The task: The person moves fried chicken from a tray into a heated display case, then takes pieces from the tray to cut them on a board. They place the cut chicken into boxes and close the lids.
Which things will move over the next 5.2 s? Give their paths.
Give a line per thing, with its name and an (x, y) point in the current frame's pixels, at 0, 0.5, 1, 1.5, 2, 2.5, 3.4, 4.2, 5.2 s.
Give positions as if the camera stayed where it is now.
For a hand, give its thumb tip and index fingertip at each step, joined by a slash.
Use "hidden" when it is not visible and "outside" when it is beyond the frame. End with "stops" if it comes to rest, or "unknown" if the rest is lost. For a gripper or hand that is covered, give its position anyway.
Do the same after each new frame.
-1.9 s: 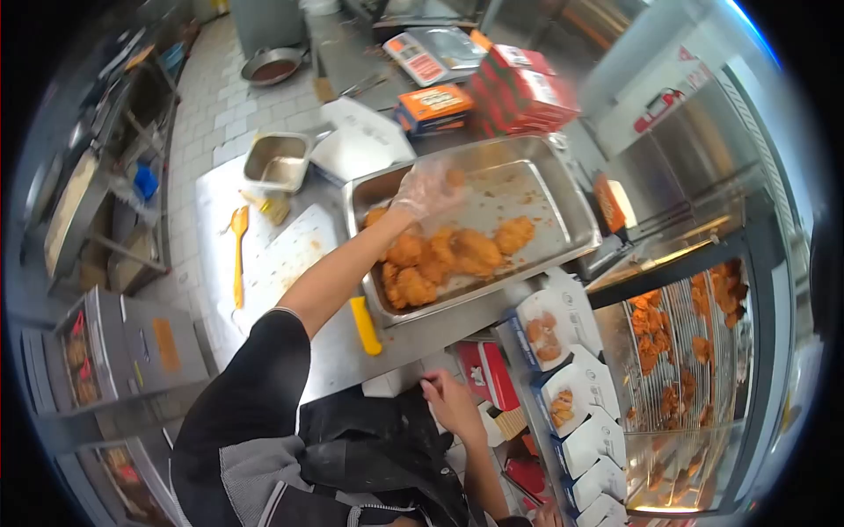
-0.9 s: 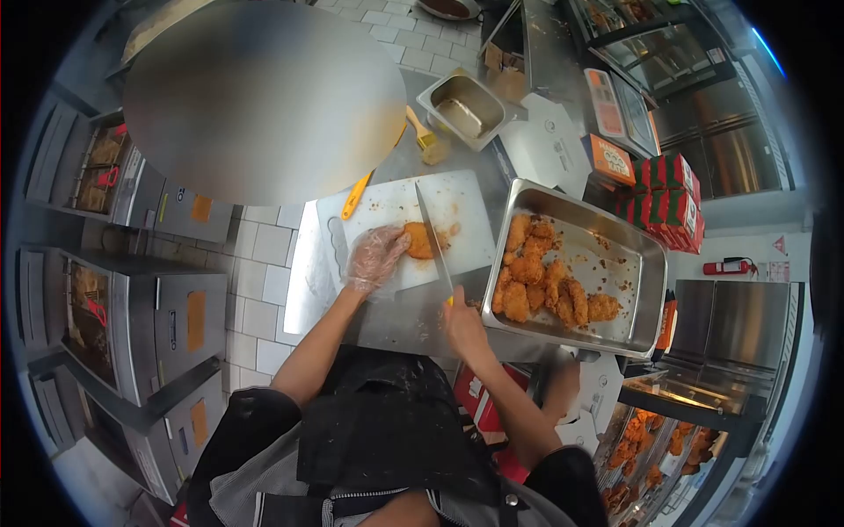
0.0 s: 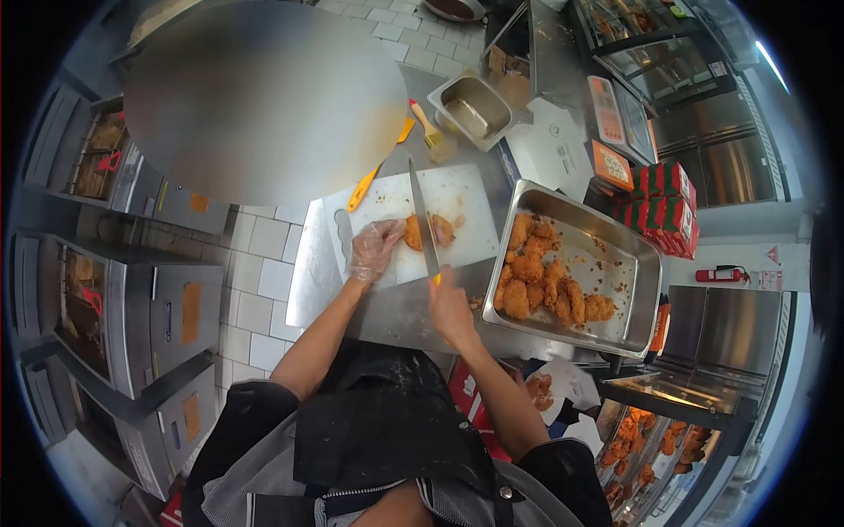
yellow-handled knife: (429, 250) (417, 250) (467, 275) (468, 303) (468, 303) (468, 303) (468, 303) (468, 303) (463, 255)
fried chicken piece: (426, 232) (425, 232) (445, 228) (452, 196) (545, 455) (541, 467) (552, 401) stops
fried chicken piece: hidden hidden hidden hidden hidden hidden hidden (598, 309) (426, 217)
white-lined takeaway box: hidden hidden hidden (545, 509) (529, 496) (558, 456) (567, 403) stops
white-lined takeaway box: hidden hidden hidden outside outside (529, 509) (544, 462) stops
left hand: (398, 233)/(394, 224) (398, 238)/(396, 234) (441, 263)/(460, 231) (463, 205)/(464, 191) (569, 461)/(564, 460) (541, 473)/(554, 468) (546, 411)/(561, 402) (568, 288)/(588, 278) (414, 232)/(403, 202)
right hand: (431, 282)/(443, 273) (416, 279)/(427, 269) (450, 289)/(458, 289) (491, 415)/(492, 411) (502, 505)/(505, 507) (528, 476)/(526, 475) outside (528, 515)/(529, 514) (425, 295)/(450, 276)

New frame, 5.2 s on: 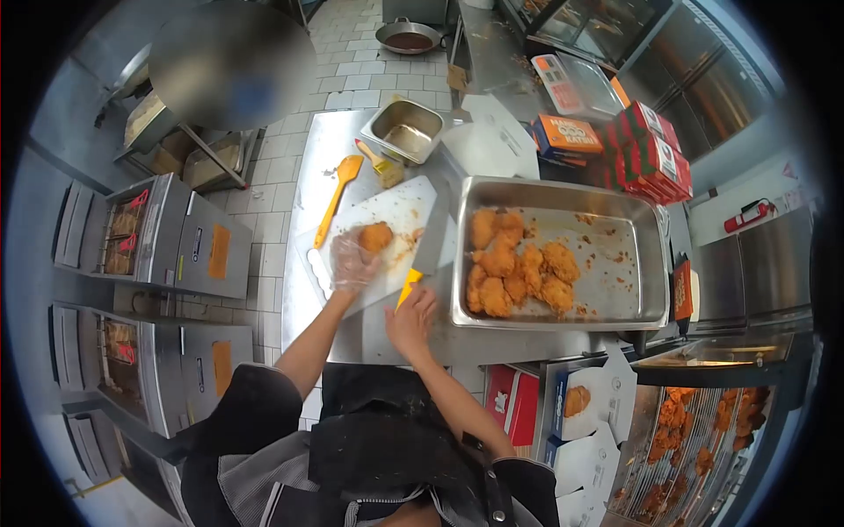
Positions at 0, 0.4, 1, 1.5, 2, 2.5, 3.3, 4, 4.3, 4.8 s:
yellow-handled knife: (419, 263) (410, 284) (399, 257) (385, 271) (375, 277) (433, 278) (407, 271) stops
fried chicken piece: (374, 237) (381, 254) (380, 258) (378, 256) (381, 255) (396, 242) (586, 454) (566, 476) stops
fried chicken piece: hidden hidden hidden hidden hidden hidden hidden (581, 283) (567, 268) (581, 250)
left hand: (377, 255)/(358, 230) (373, 271)/(365, 241) (364, 261)/(361, 253) (354, 263)/(352, 257) (356, 265)/(351, 265) (398, 268)/(403, 242) (581, 463)/(592, 463) (600, 327)/(598, 293) (557, 272)/(566, 251) (574, 265)/(576, 230)
right hand: (393, 310)/(414, 287) (413, 318)/(423, 305) (400, 274)/(410, 260) (394, 299)/(405, 284) (384, 306)/(396, 294) (420, 293)/(432, 291) (518, 478)/(522, 475) (528, 443)/(532, 437) (554, 443)/(558, 438) (536, 424)/(540, 417)

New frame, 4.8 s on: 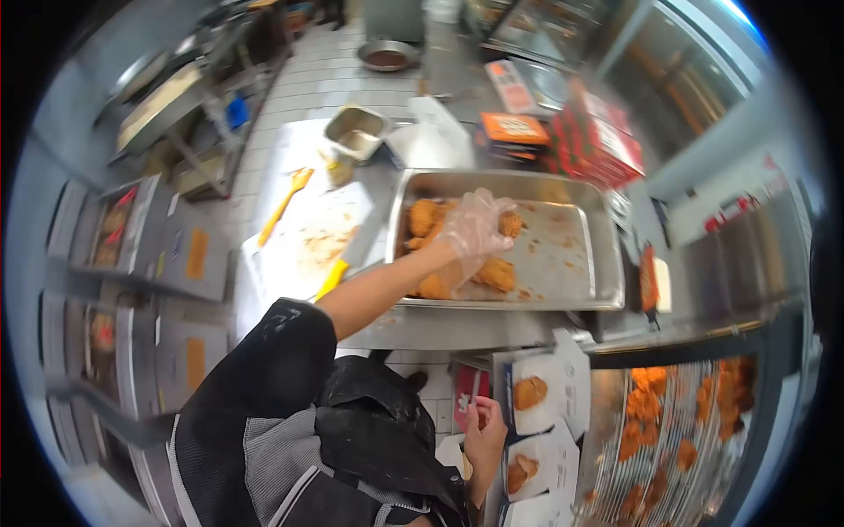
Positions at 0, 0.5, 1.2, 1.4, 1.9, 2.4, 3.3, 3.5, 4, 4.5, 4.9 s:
yellow-handled knife: (346, 260) (344, 256) (343, 258) (337, 246) (335, 267) (325, 259) (371, 284) (361, 274) (366, 298) stops
fried chicken piece: (505, 224) (301, 259) (315, 252) (314, 249) (320, 251) (320, 249) (336, 244) (332, 242) (420, 361) (512, 465) (522, 430)
white-lined takeaway box: (531, 520) (531, 520) (531, 520) (531, 520) (531, 520) (531, 520) (531, 520) (531, 520) (528, 520) (535, 441) (544, 408)
white-lined takeaway box: outside outside outside outside outside outside outside outside outside (520, 496) (528, 482)
left hand: (501, 240)/(502, 207) (301, 270)/(287, 244) (310, 266)/(308, 246) (309, 263)/(306, 242) (308, 264)/(303, 248) (301, 259)/(300, 252) (337, 267)/(345, 245) (341, 249)/(346, 241) (446, 352)/(463, 351) (540, 467)/(541, 466) (550, 429)/(551, 431)
right hand: (472, 407)/(477, 400) (319, 286)/(344, 267) (346, 282)/(360, 274) (337, 266)/(353, 255) (332, 293)/(349, 285) (323, 281)/(337, 274) (354, 299)/(356, 306) (361, 296)/(378, 288) outside (527, 467)/(535, 471) outside

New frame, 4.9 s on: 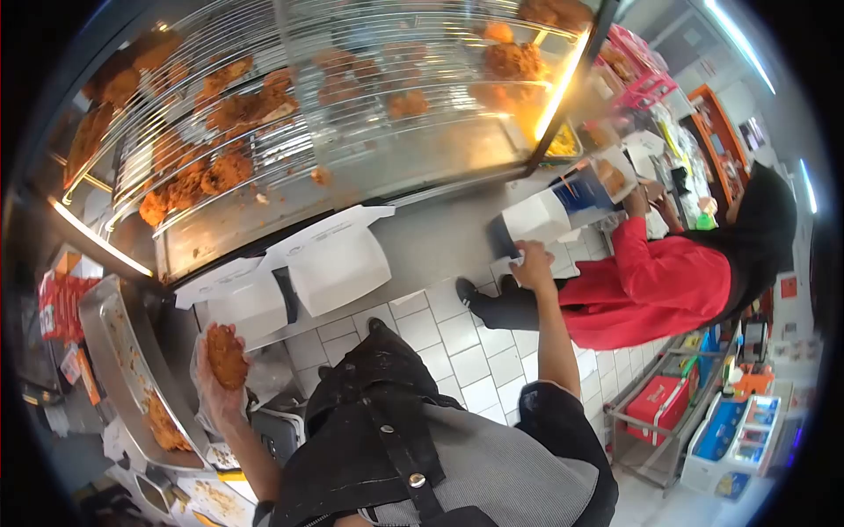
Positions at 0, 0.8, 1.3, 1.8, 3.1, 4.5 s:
yellow-handled knife: (226, 476) (226, 476) (226, 476) (226, 476) (220, 498) (220, 502)
fried chicken piece: (226, 357) (251, 295) (265, 306) stops
fried chicken piece: hidden hidden (152, 394) (126, 468) (219, 510) (215, 504)
white-lined takeaway box: (533, 221) (423, 228) (411, 234) stops
left hand: (201, 342)/(214, 324) (253, 284)/(245, 281) (162, 401)/(150, 376) (130, 461)/(121, 452) (232, 509)/(225, 513) (229, 505)/(224, 509)
right hand: (518, 263)/(517, 242) (402, 278)/(400, 254) (325, 325)/(320, 305) (233, 406)/(225, 394) (230, 492)/(222, 487) (231, 499)/(223, 491)

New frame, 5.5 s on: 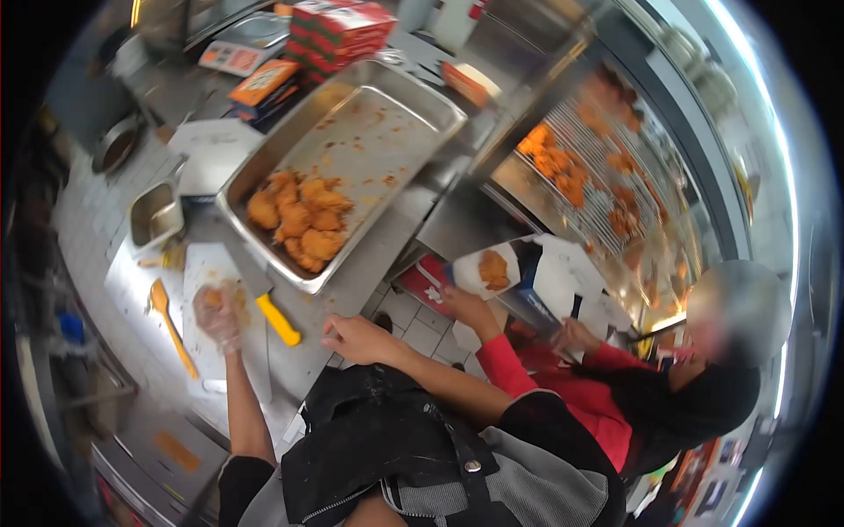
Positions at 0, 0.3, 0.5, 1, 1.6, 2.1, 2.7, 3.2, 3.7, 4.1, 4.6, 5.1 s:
yellow-handled knife: (261, 298) (261, 298) (261, 298) (261, 298) (261, 298) (261, 298) (262, 290) (249, 317) (234, 311) (226, 315) (243, 331) (258, 286)
fried chicken piece: (214, 302) (234, 275) (391, 233) (559, 266) (549, 269) stops
fried chicken piece: hidden hidden hidden hidden hidden (279, 175) (225, 320) (222, 325) (228, 321) (227, 314) stops
left hand: (220, 290)/(210, 288) (197, 289)/(207, 268) (340, 223)/(354, 199) (570, 276)/(562, 278) (528, 272)/(528, 260) (277, 185)/(273, 169) (217, 336)/(213, 335) (220, 334)/(211, 331) (226, 327)/(216, 322) (229, 330)/(219, 325) (227, 333)/(219, 329) (228, 330)/(206, 314)
right hand: (326, 344)/(329, 331) (406, 317)/(406, 314) (438, 315)/(437, 311) (588, 317)/(586, 319) (548, 297)/(557, 294) (479, 261)/(478, 248) (276, 320)/(269, 290) (282, 327)/(278, 309) (257, 325)/(253, 306) (252, 330)/(247, 308) (265, 346)/(265, 329) (273, 310)/(274, 290)

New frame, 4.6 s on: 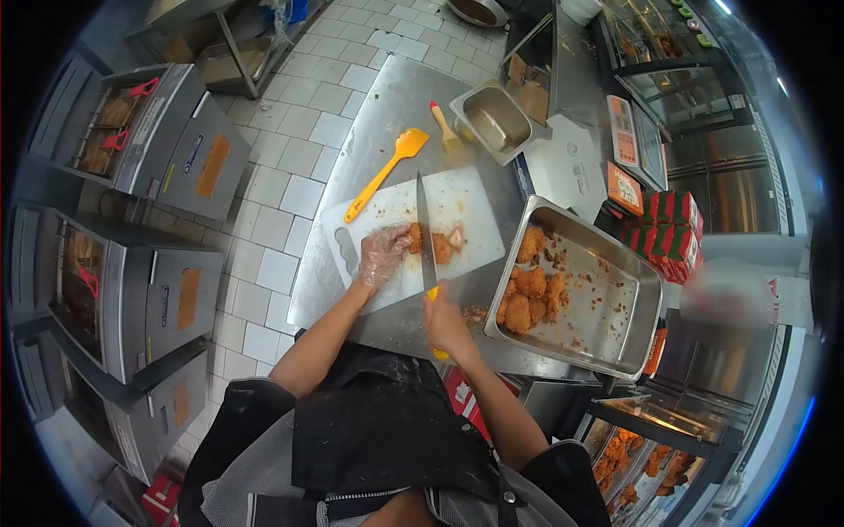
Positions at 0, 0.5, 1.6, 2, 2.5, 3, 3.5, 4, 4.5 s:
yellow-handled knife: (429, 270) (478, 275) (460, 287) stops
fried chicken piece: (430, 242) (444, 248) (512, 311) (540, 515) (494, 511) (497, 503) stops
fried chicken piece: hidden hidden hidden hidden hidden hidden (561, 295) (554, 295) (433, 243)
left hand: (407, 241)/(407, 229) (426, 255)/(437, 226) (546, 331)/(552, 319) (558, 508)/(550, 518) (486, 518)/(489, 513) (575, 422)/(585, 415) (556, 307)/(563, 292) (546, 301)/(561, 290) (424, 248)/(459, 222)
right hand: (423, 300)/(435, 291) (459, 296)/(476, 290) (485, 435)/(485, 427) (492, 488)/(491, 485) (460, 522)/outside (469, 508)/(465, 506) (492, 507)/(493, 503) (480, 493)/(483, 491) (402, 497)/(405, 494)

